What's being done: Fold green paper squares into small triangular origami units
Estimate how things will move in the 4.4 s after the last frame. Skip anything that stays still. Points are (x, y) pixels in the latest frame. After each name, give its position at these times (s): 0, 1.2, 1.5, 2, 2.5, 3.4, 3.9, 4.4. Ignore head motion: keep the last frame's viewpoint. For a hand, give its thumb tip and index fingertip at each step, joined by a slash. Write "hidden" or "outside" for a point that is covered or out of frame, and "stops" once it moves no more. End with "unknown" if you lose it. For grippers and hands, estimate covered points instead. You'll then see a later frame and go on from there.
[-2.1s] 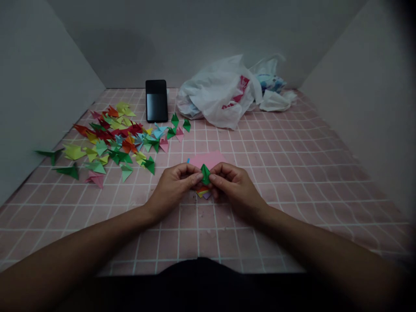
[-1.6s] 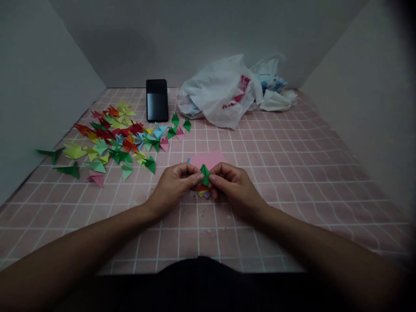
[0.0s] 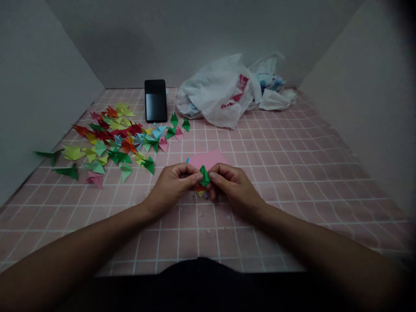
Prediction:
left hand: (210, 176)/(203, 179) (205, 179)/(200, 183) (204, 177)/(202, 183) (200, 178)/(200, 183) (200, 174)/(200, 178) (198, 176)/(199, 181) (201, 174)/(200, 177) (201, 175)/(200, 181)

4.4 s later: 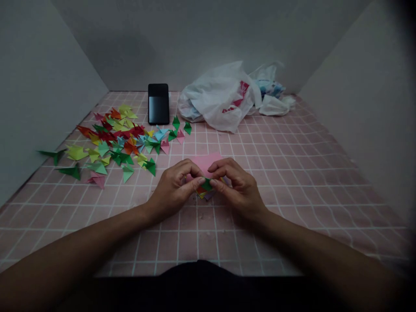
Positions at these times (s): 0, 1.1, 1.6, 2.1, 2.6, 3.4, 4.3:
green origami paper: (207, 184) (207, 183) (204, 176) (205, 178) (207, 174) stops
left hand: (203, 178)/(201, 184) (209, 182)/(204, 184) (203, 173)/(199, 176) (203, 179)/(201, 169) (197, 179)/(200, 179) (201, 179)/(203, 181) (201, 180)/(199, 185)
right hand: (211, 180)/(214, 186) (208, 179)/(212, 183) (208, 180)/(214, 179) (211, 178)/(213, 181) (208, 182)/(207, 183) (213, 179)/(213, 183) (216, 172)/(221, 177)

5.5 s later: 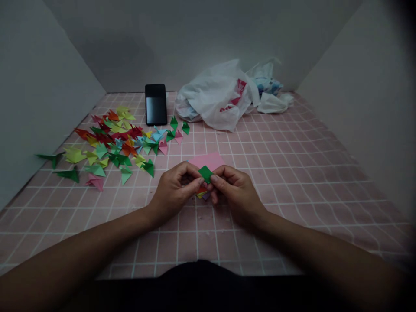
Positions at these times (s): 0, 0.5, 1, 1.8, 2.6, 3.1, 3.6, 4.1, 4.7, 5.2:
green origami paper: (205, 173) (204, 174) (206, 174) (208, 173) (208, 174) (208, 173) (208, 174) (207, 173) (203, 176) (205, 183)
left hand: (203, 180)/(200, 182) (202, 179)/(198, 182) (205, 181)/(194, 167) (199, 170)/(197, 166) (200, 174)/(196, 173) (202, 176)/(201, 172) (200, 178)/(198, 177) (206, 180)/(201, 174) (207, 181)/(201, 182) (204, 180)/(201, 178)

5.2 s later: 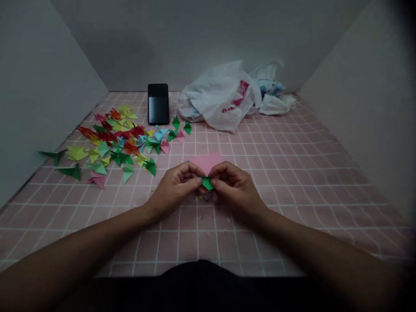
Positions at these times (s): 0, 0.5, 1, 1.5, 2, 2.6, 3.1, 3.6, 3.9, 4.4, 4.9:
right hand: (208, 182)/(212, 180) (212, 182)/(214, 180) (210, 179)/(213, 181) (207, 178)/(213, 182) (208, 178)/(210, 183) (207, 178)/(211, 186) (208, 179)/(212, 188) (206, 182)/(209, 186) (205, 182)/(209, 185) (204, 188)/(205, 186) (208, 184)/(206, 188)

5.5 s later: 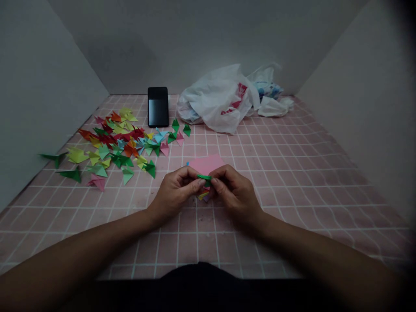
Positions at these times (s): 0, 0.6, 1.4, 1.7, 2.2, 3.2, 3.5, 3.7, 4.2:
green origami paper: (205, 179) (207, 183) (204, 189) (206, 182) (207, 184) (207, 185) (206, 186) stops
left hand: (208, 183)/(203, 183) (201, 180)/(201, 181) (207, 177)/(203, 185) (205, 181)/(201, 173) (202, 178)/(202, 184) (203, 181)/(202, 184) (202, 181)/(201, 186) (203, 183)/(200, 189) (204, 174)/(199, 185)
right hand: (211, 179)/(213, 185) (210, 180)/(213, 185) (208, 184)/(212, 194) (210, 181)/(212, 189) (211, 181)/(211, 190) (211, 180)/(212, 189) (210, 182)/(212, 191) (205, 185)/(209, 192) (206, 185)/(211, 194)

